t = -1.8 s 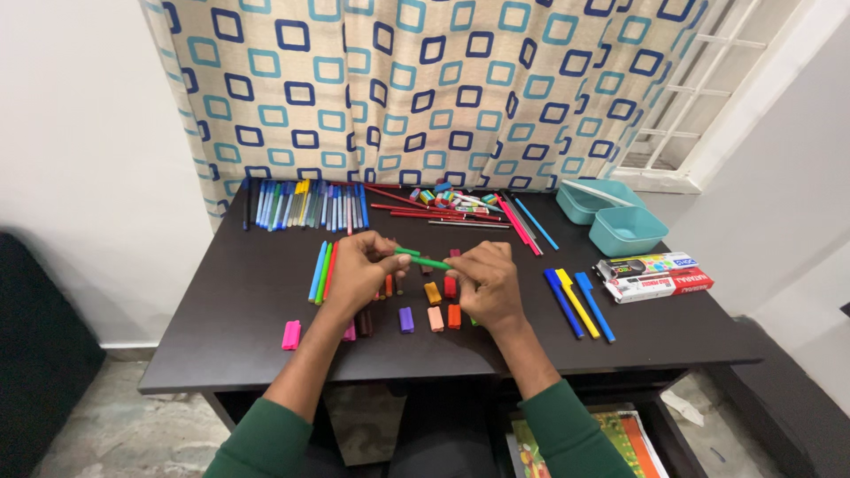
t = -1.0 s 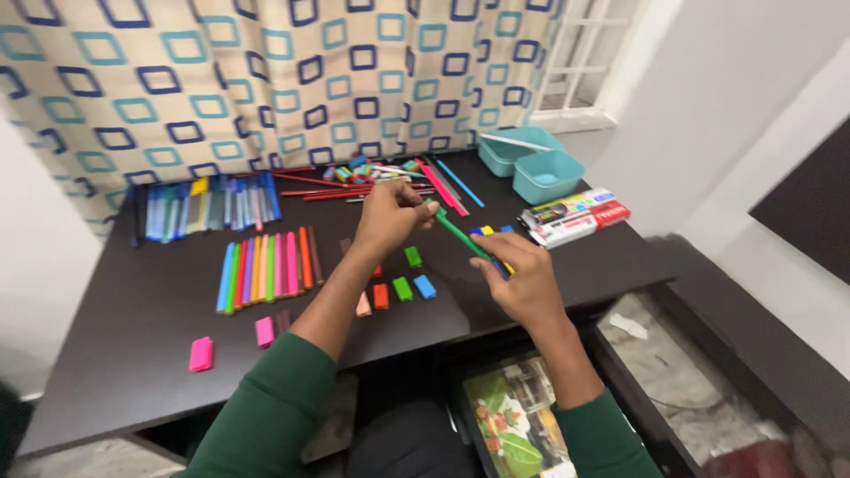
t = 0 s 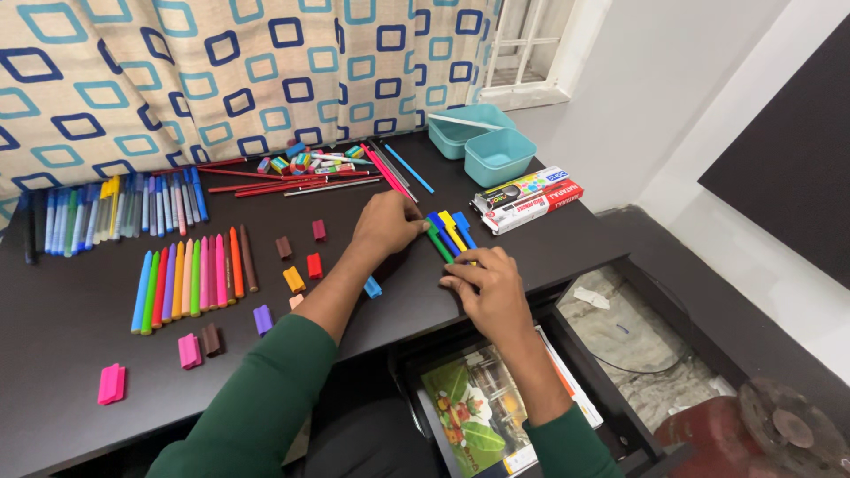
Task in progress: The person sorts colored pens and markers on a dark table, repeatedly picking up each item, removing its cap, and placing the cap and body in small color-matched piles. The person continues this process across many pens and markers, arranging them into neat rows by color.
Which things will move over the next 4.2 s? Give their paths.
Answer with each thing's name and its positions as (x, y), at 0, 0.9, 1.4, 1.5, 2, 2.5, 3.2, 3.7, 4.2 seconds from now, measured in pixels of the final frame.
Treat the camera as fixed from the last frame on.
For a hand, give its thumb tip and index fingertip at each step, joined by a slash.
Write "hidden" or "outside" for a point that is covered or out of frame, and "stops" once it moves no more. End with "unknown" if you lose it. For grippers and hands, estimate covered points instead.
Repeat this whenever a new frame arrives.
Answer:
dark green capped pen: (442, 248) (423, 257) stops
brown pen: (248, 258) (248, 258) (248, 258) (248, 258) (255, 256) (307, 216) (385, 226) (341, 223) (253, 220)
brown pen cap: (283, 247) (283, 247) (283, 247) (283, 247) (283, 247) (283, 247) (261, 230) (243, 216) (206, 212)
left hand: (423, 226)/(417, 220) (197, 233)/(192, 211) (183, 267)/(179, 244) (182, 268)/(177, 247) (177, 269)/(172, 251) (178, 280)/(174, 259) (286, 262)/(279, 245) (250, 228)/(243, 208) (189, 218)/(187, 200)
right hand: (443, 280)/(449, 268) (292, 247)/(294, 234) (239, 254)/(258, 244) (242, 255)/(261, 244) (239, 252)/(268, 234) (305, 208)/(311, 214) (387, 218)/(389, 225) (344, 224)/(343, 229) (263, 222)/(262, 213)

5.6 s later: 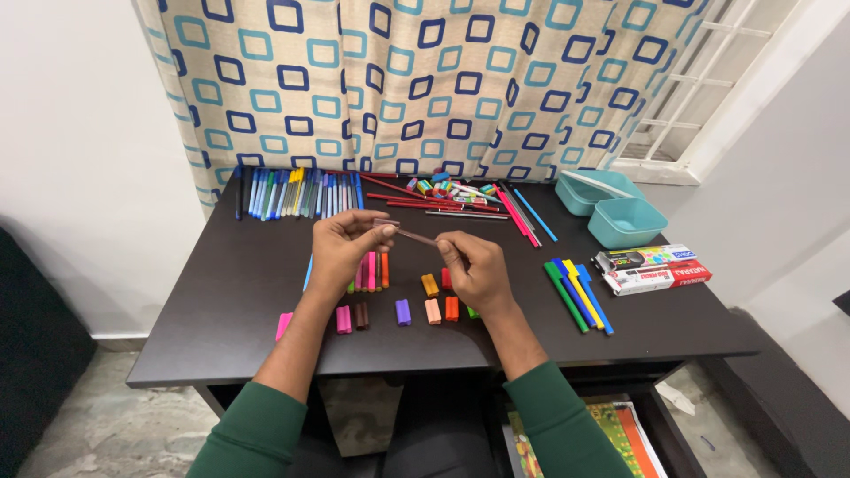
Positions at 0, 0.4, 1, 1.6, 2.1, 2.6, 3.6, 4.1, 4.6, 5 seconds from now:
brown pen: (428, 240) (428, 247) (426, 246) (508, 255) (548, 294) (567, 299) stops
brown pen cap: (385, 224) (396, 235) (398, 234) (482, 221) (532, 264) (555, 275) stops
left hand: (388, 228)/(386, 217) (396, 239)/(397, 226) (398, 237)/(401, 224) (491, 228)/(484, 210) (533, 268)/(527, 256) (554, 273)/(547, 261) (446, 218)/(440, 207) (336, 239)/(329, 228) (333, 249)/(328, 237) (339, 246)/(336, 236)
right hand: (440, 241)/(437, 242) (437, 242)/(434, 251) (438, 240)/(431, 251) (524, 289)/(528, 268) (560, 326)/(572, 310) (574, 324)/(589, 309) (505, 270)/(511, 259) (392, 250)/(406, 247) (385, 255)/(400, 261) (392, 254)/(408, 264)

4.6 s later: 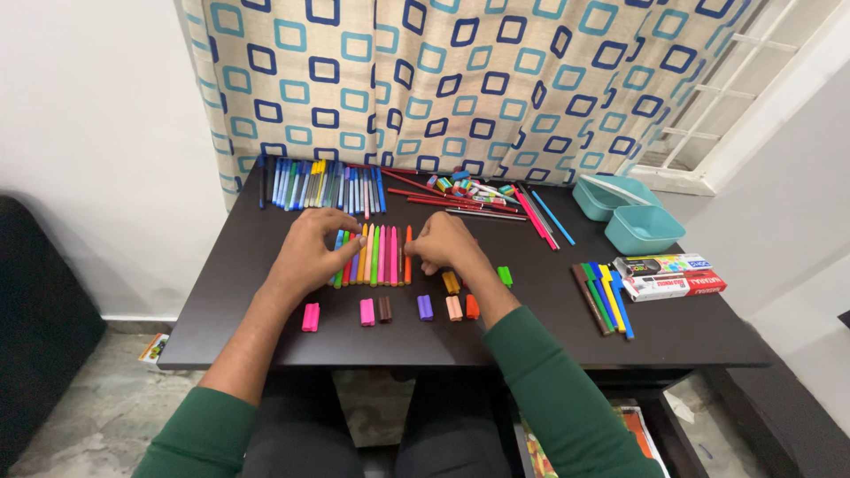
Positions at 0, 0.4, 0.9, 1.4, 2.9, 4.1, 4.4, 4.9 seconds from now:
orange pen: (408, 255) (420, 257) (436, 244) (514, 245) (523, 248) (450, 215) stops
orange pen cap: (471, 307) (471, 307) (471, 307) (471, 307) (433, 190) (405, 207) stops
left hand: (361, 242)/(355, 230) (368, 239)/(364, 230) (397, 241)/(398, 232) (471, 277)/(471, 253) (454, 200)/(426, 184) (410, 203)/(389, 211) stops
right hand: (408, 251)/(422, 257) (415, 251)/(429, 261) (430, 239)/(442, 251) (512, 243)/(519, 247) (519, 251)/(527, 251) (462, 222)/(467, 214) stops

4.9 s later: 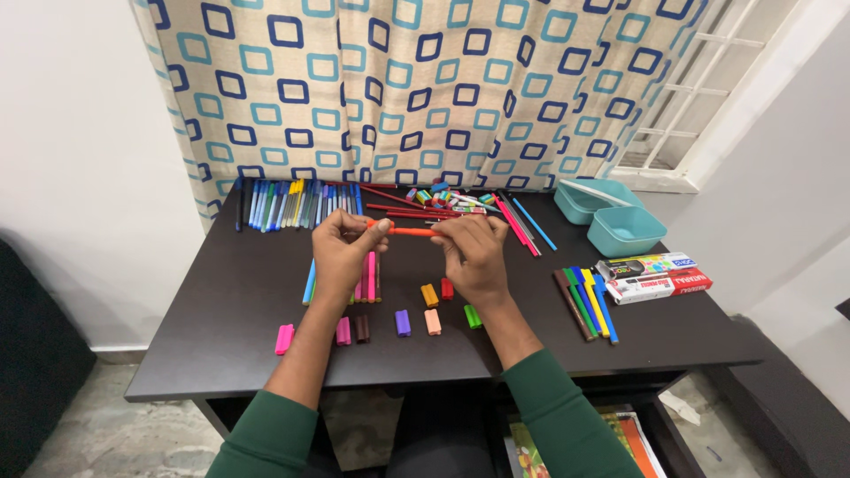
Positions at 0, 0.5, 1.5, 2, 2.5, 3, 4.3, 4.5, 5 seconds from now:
orange pen: (420, 232) (421, 238) (419, 237) (519, 253) (579, 295) (579, 302) (564, 310) stops
orange pen cap: (379, 227) (391, 234) (386, 229) (490, 228) (556, 269) (555, 278) stops
left hand: (384, 223)/(365, 231) (399, 233)/(381, 242) (386, 227)/(373, 232) (485, 219)/(474, 219) (535, 266)/(545, 260) (541, 282)/(543, 270) (387, 239)/(389, 221) (346, 238)/(348, 222) (299, 257)/(296, 242)
right hand: (436, 236)/(437, 230) (430, 239)/(431, 233) (441, 247)/(441, 229) (541, 284)/(542, 271) (585, 335)/(585, 328) (577, 339)/(585, 330) (494, 305)/(503, 295) (487, 304)/(497, 295) (404, 271)/(407, 262)

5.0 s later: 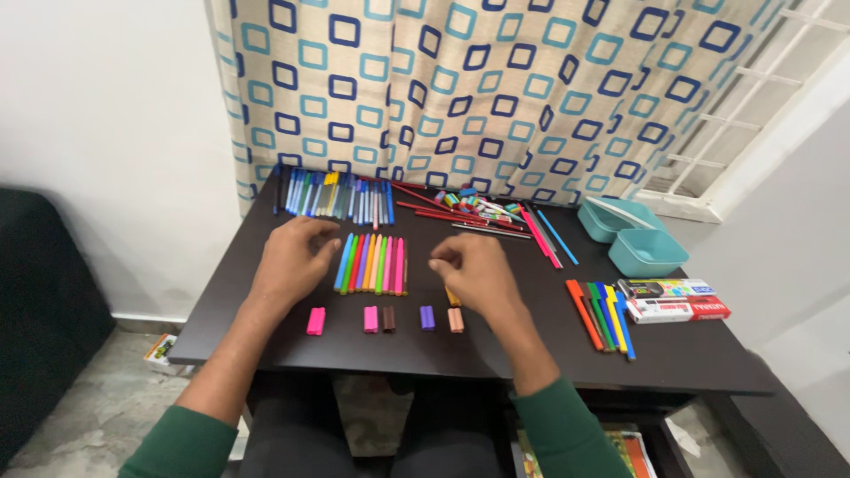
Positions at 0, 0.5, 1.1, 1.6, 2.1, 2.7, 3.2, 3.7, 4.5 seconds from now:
light blue pen: (343, 262) (343, 262) (332, 247) (356, 223) (482, 241) (538, 279) (532, 272) (469, 234) (446, 238)
light blue pen cap: (515, 321) (515, 321) (515, 321) (515, 321) (515, 321) (514, 323) (484, 266) (408, 211) (408, 224)
left hand: (336, 240)/(335, 226) (337, 259)/(325, 257) (331, 261)/(316, 263) (358, 237)/(348, 237) (484, 256)/(473, 254) (514, 338)/(509, 303) (487, 281)/(482, 258) (404, 214)/(410, 205) (417, 233)/(412, 214)
right hand: (434, 265)/(437, 256) (361, 253)/(363, 246) (338, 240)/(349, 238) (360, 226)/(358, 233) (483, 239)/(483, 246) (540, 277)/(539, 281) (531, 271)/(532, 274) (466, 238)/(473, 227) (459, 248)/(461, 237)

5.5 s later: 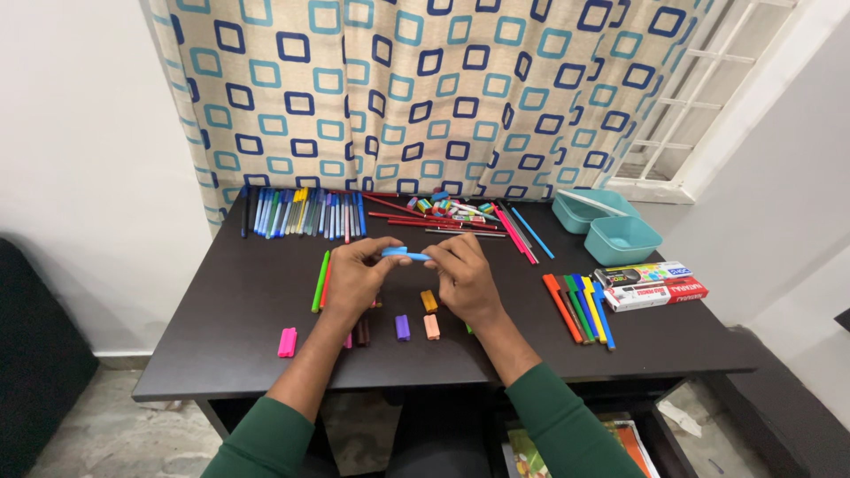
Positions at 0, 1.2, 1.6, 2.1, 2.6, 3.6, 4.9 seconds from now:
light blue pen: (421, 256) (531, 280) (551, 306) (554, 305) (555, 304) (552, 311) (552, 311)
light blue pen cap: (394, 251) (518, 251) (539, 282) stops
left hand: (406, 260)/(399, 244) (518, 260)/(506, 238) (526, 280)/(527, 271) (531, 283)/(532, 273) (533, 274)/(534, 262) (338, 296)/(337, 275) (354, 284)/(352, 270)
right hand: (433, 263)/(427, 250) (556, 319)/(552, 303) (571, 341)/(567, 329) (568, 341)/(571, 331) (565, 339)/(568, 324) (440, 296)/(440, 274) (384, 268)/(403, 277)

